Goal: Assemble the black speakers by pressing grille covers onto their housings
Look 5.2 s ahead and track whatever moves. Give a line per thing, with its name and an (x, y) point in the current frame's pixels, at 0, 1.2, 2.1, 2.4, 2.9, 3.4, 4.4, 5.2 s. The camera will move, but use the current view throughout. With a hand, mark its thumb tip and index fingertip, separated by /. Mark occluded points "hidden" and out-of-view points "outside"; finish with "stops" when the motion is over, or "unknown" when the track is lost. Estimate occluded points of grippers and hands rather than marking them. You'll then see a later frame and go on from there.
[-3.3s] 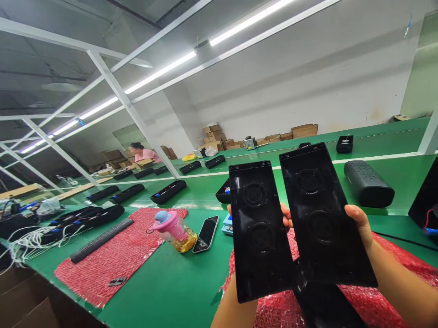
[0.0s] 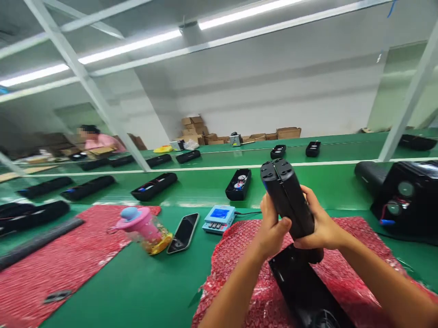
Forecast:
black curved grille cover: (298, 206) hidden hidden hidden (354, 239) stops
black curved grille cover: (309, 293) (309, 293) (309, 293) (309, 293) (309, 293) outside (382, 279) (318, 246)
black speaker housing with two drivers: (239, 183) (249, 187) (270, 190) (269, 193) (231, 271) (234, 281) (259, 295) (257, 312)
right hand: (297, 242)/(296, 188) (258, 192)/(254, 184) (256, 191)/(266, 189) (252, 200)/(269, 194) (219, 325)/(234, 279) (287, 274)/(285, 276) (373, 254)/(382, 260) (312, 235)/(313, 225)

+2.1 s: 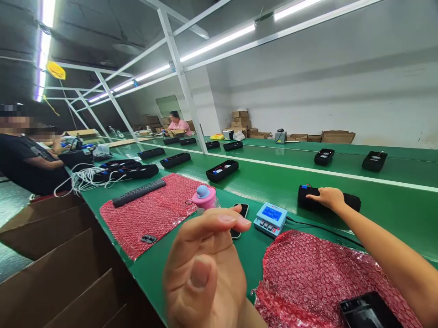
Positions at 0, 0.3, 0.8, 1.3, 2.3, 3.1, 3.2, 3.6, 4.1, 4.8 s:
black curved grille cover: (370, 314) (370, 314) (370, 314) outside outside outside outside outside outside outside
black speaker housing with two drivers: (328, 200) (338, 206) (298, 289) (297, 301) outside outside outside outside outside outside
left hand: (208, 251)/(230, 226) (276, 269)/(290, 238) outside/(287, 312) outside outside outside outside outside outside outside
right hand: (311, 196)/(322, 197) (316, 209)/(336, 207) outside/(296, 298) outside outside outside outside outside outside outside

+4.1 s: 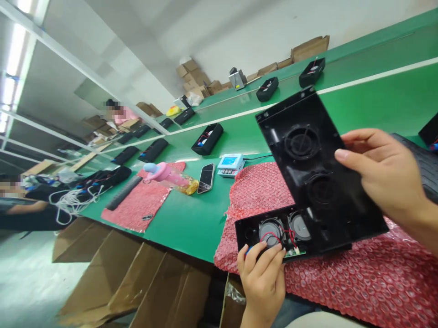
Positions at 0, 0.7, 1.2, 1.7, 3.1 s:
black curved grille cover: (318, 173) (348, 165) hidden hidden (249, 240)
black speaker housing with two drivers: (287, 235) (291, 232) (273, 232) (273, 232) (284, 244)
left hand: (277, 257)/(288, 252) (278, 257)/(289, 252) (305, 277)/(317, 313) (274, 327)/(308, 248) (253, 256)/(241, 231)
right hand: (333, 151)/(340, 140) (350, 144)/(344, 137) (332, 185)/(333, 170) (312, 261)/(287, 225) (289, 253)/(259, 210)

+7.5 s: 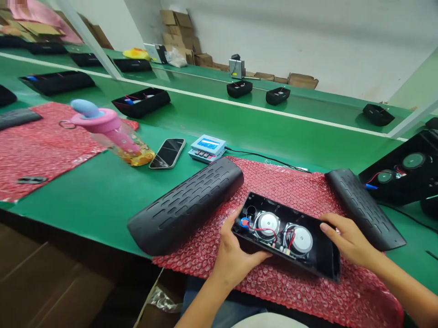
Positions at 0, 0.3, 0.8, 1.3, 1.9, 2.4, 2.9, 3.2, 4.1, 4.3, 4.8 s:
black speaker housing with two drivers: (286, 237) (281, 255) (291, 252) (292, 256) (291, 256) (292, 253) (295, 244) (294, 245) (292, 242) (292, 242) (292, 236)
left hand: (267, 249)/(234, 215) (260, 266)/(233, 218) (263, 253)/(249, 206) (258, 254)/(253, 223) (272, 259)/(267, 263) (281, 262)/(269, 261) (280, 256)/(278, 262) (271, 253)/(275, 265) (274, 250)/(273, 268) (275, 248)/(274, 267) (275, 251)/(278, 254)
right hand: (320, 224)/(319, 230) (322, 266)/(331, 282) (321, 253)/(335, 272) (325, 260)/(334, 276) (328, 252)/(324, 252) (324, 246)/(328, 255) (298, 272)/(301, 263) (298, 265)/(301, 274) (286, 269)/(286, 275) (285, 266)/(285, 272) (286, 254)/(289, 265)

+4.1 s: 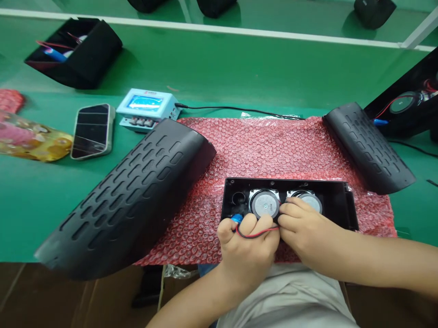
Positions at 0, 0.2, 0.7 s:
left hand: (267, 226)/(269, 244) (268, 225)/(269, 243) (267, 230)/(272, 228)
right hand: (283, 237)/(284, 243) (282, 235)/(282, 240) (282, 225)/(286, 232)

